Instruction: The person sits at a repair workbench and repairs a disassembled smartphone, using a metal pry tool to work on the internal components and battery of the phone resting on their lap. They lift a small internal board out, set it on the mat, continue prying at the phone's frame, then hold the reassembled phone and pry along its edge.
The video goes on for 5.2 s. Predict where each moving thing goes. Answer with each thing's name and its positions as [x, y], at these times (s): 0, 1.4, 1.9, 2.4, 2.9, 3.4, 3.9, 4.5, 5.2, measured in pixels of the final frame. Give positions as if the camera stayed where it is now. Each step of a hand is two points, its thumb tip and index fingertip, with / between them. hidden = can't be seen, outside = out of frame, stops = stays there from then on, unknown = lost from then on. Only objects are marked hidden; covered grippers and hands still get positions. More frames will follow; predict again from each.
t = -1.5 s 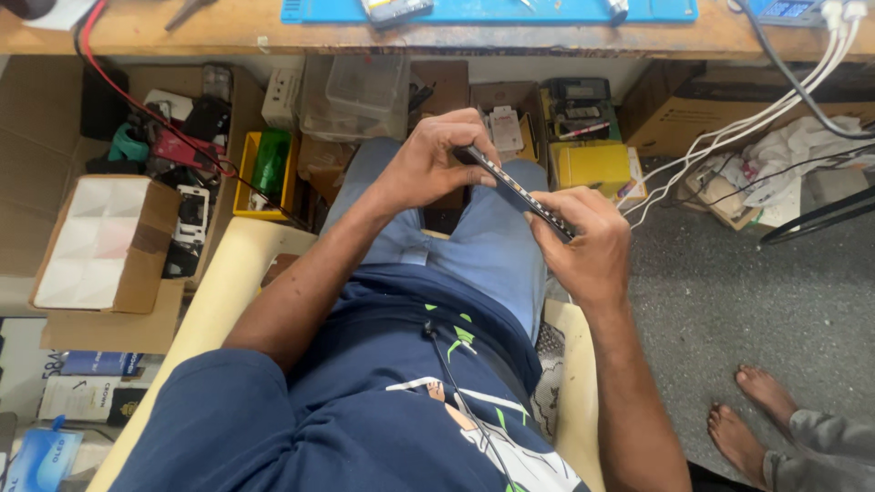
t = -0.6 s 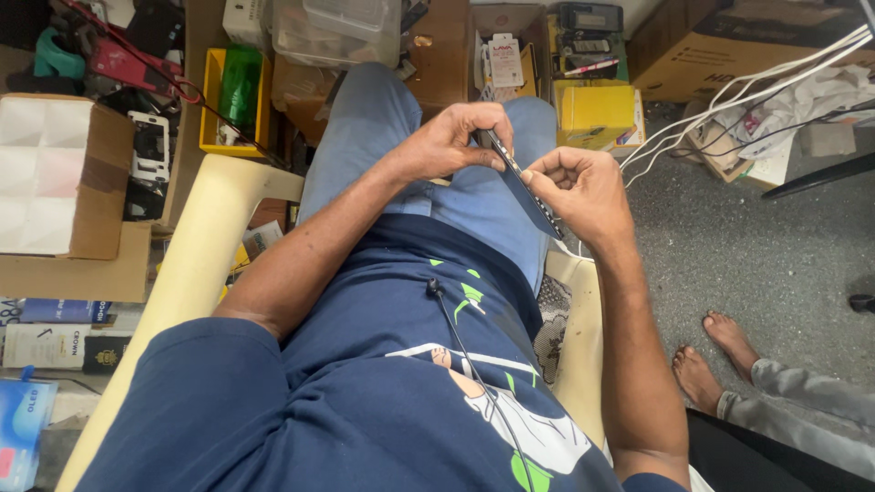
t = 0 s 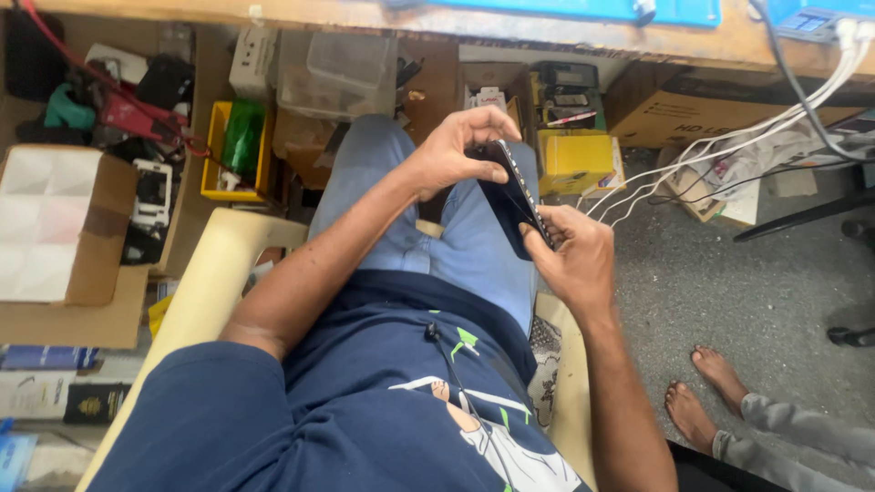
black smartphone: [511, 195] [445, 131] [463, 190] [443, 239] [420, 245] [421, 247] [421, 250] stops
metal tweezers: hidden outside [571, 189] [552, 253] [513, 266] [510, 266] [512, 252] [514, 241] [514, 242]
white charging cable: [623, 209] [490, 235] [502, 308] [489, 363] [471, 368] [472, 368] [471, 371] stops
left hand: [518, 176]/[529, 131] [418, 94]/[433, 95] [444, 146]/[457, 148] [421, 190]/[445, 190] [393, 199]/[416, 195] [396, 200]/[416, 197] [397, 205]/[420, 200] [403, 205]/[427, 201] [403, 207]/[427, 202]
right hand: [525, 227]/[531, 208] outside [532, 183]/[541, 173] [504, 243]/[512, 223] [466, 252]/[465, 240] [459, 253]/[460, 240] [464, 248]/[463, 238] [468, 242]/[466, 234] [472, 244]/[470, 235]

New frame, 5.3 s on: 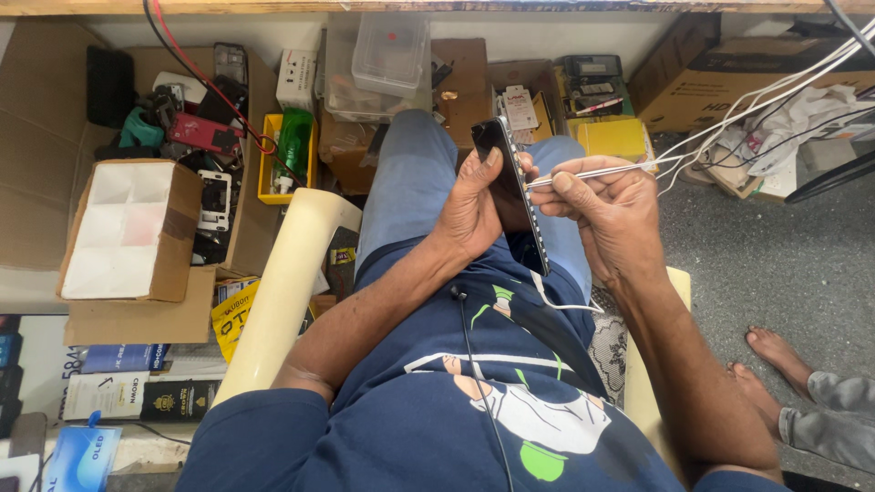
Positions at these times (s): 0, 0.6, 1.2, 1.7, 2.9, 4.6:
black smartphone: [511, 195] [509, 195] [502, 197] [506, 200] [632, 161] [609, 101]
metal tweezers: [604, 169] [589, 168] [583, 170] [588, 169] [723, 156] outside
white charging cable: [569, 307] [572, 305] [564, 307] [567, 306] [643, 264] [648, 227]
left hand: [494, 147]/[513, 145] [491, 146]/[498, 148] [481, 149]/[494, 152] [487, 151]/[498, 157] [641, 116]/[638, 120] [618, 41]/[624, 30]
right hand: [562, 178]/[557, 172] [548, 178]/[542, 174] [541, 178]/[534, 174] [546, 177]/[540, 172] [683, 153]/[677, 149] outside

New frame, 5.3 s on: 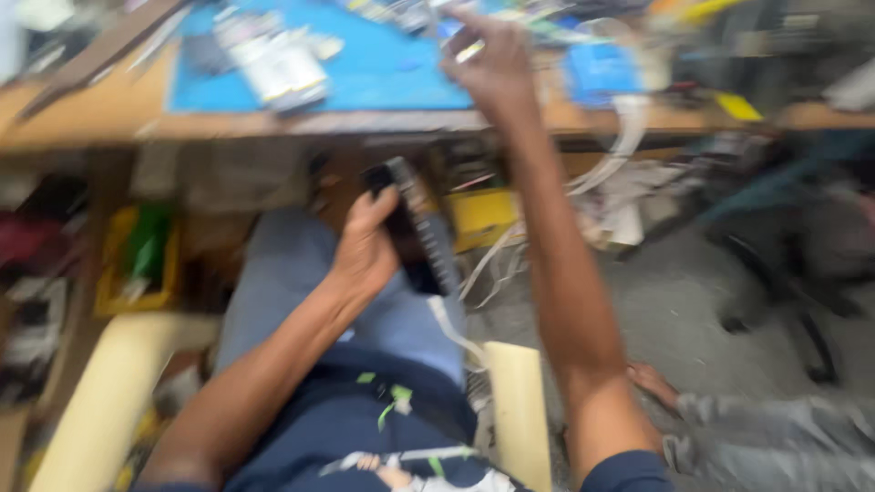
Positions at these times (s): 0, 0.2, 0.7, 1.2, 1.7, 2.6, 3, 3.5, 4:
black smartphone: [410, 228] [404, 232] [422, 245] [438, 252] stops
metal tweezers: [448, 30] [515, 141] [545, 231] [539, 238] [534, 240] stops
white charging cable: [463, 342] [462, 345] [471, 354] [476, 365] [477, 367] stops
left hand: [395, 185]/[405, 175] [385, 187]/[395, 190] [408, 202]/[415, 200] [428, 207]/[439, 206] [426, 211]/[437, 209] [423, 212]/[435, 213] stops
right hand: [425, 53]/outside [500, 158]/[509, 125] [529, 237]/[536, 224] [505, 237]/[506, 232] [495, 240]/[497, 235] [485, 241]/[485, 235] stops

